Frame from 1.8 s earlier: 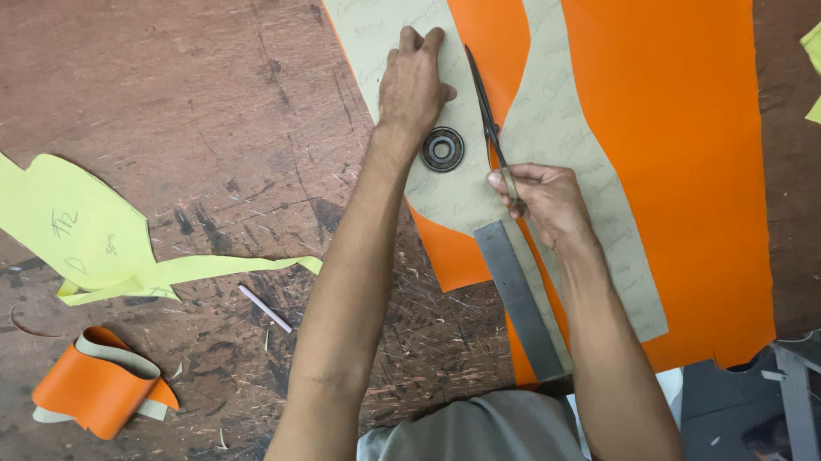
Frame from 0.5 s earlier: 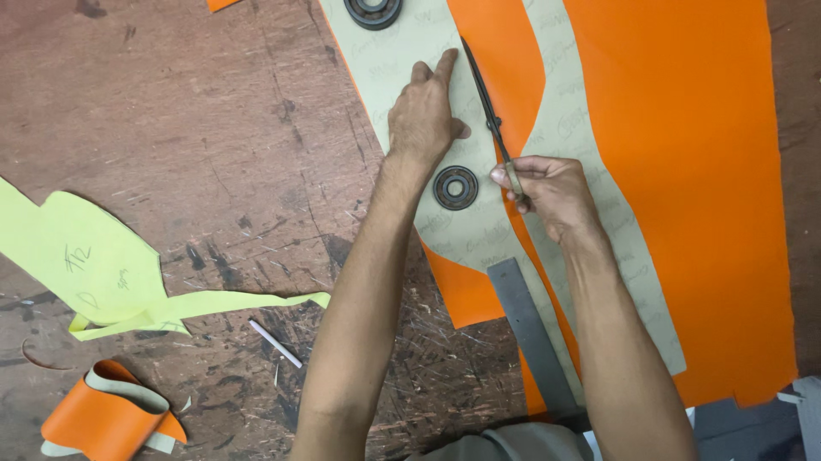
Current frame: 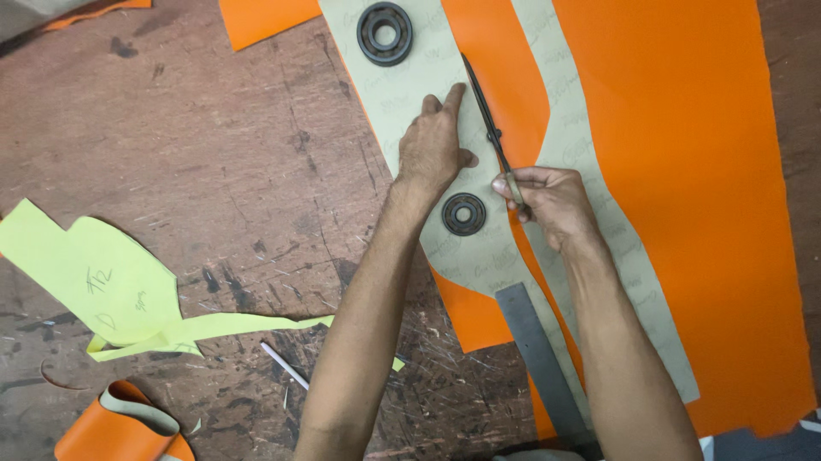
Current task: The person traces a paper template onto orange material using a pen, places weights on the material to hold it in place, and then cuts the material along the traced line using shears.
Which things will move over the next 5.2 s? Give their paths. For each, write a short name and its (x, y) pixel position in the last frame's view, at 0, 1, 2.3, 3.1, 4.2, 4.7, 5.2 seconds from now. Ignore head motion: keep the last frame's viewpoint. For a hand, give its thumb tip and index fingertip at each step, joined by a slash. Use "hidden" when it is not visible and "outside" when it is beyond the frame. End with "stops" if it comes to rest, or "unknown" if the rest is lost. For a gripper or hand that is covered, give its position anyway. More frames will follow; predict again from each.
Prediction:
large metal shears: (495, 137) (485, 97) (472, 61) (461, 34) (461, 9) outside outside
left hand: (468, 164)/(457, 84) (451, 82)/(437, 31) (448, 88)/outside (447, 88)/outside (448, 89)/outside (447, 86)/outside (447, 81)/outside
right hand: (496, 185)/(500, 185) (485, 145)/(492, 148) (470, 108)/(476, 112) (462, 81)/(468, 86) (471, 56)/(478, 58) outside outside

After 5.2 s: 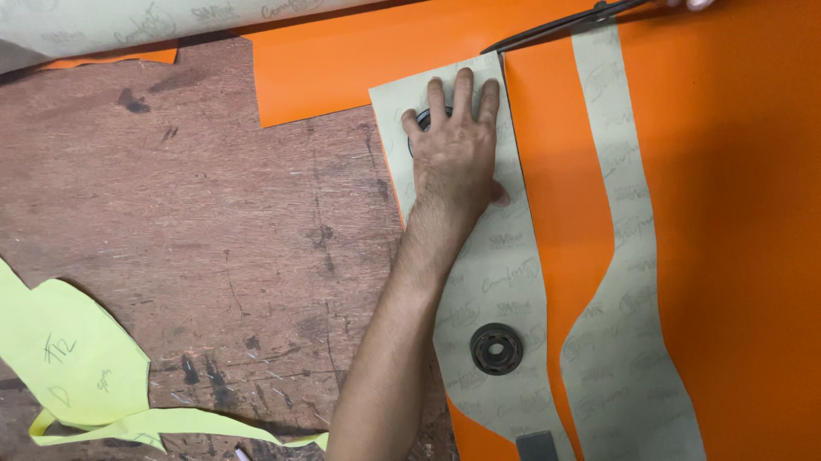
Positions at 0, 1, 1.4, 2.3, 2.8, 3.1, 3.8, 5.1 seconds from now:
large metal shears: (598, 13) (571, 23) (558, 32) (525, 46) (511, 47) (497, 53) (453, 64) (437, 223)
left hand: (502, 206)/(486, 84) (501, 201)/(487, 81) (501, 201)/(488, 85) (480, 171)/(488, 90) (483, 164)/(485, 87) (484, 163)/(486, 89) (489, 160)/(480, 90) (372, 132)/(368, 125)
right hand: (640, 70)/(635, 68) (614, 65)/(611, 60) (607, 62)/(604, 56) (593, 56)/(592, 50) (582, 54)/(581, 47) (572, 55)/(572, 46) (496, 69)/(499, 57) (454, 280)/(451, 280)

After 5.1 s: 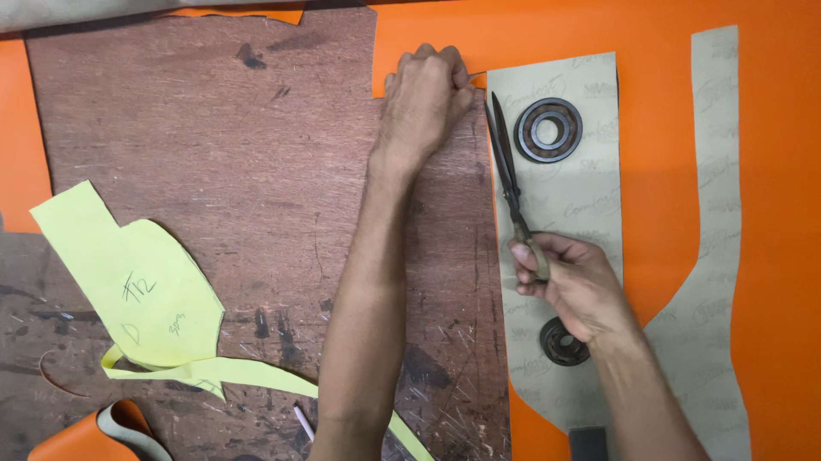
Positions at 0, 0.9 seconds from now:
large metal shears: (512, 192) (492, 157)
right hand: (521, 251)/(515, 251) (491, 215)/(489, 212)

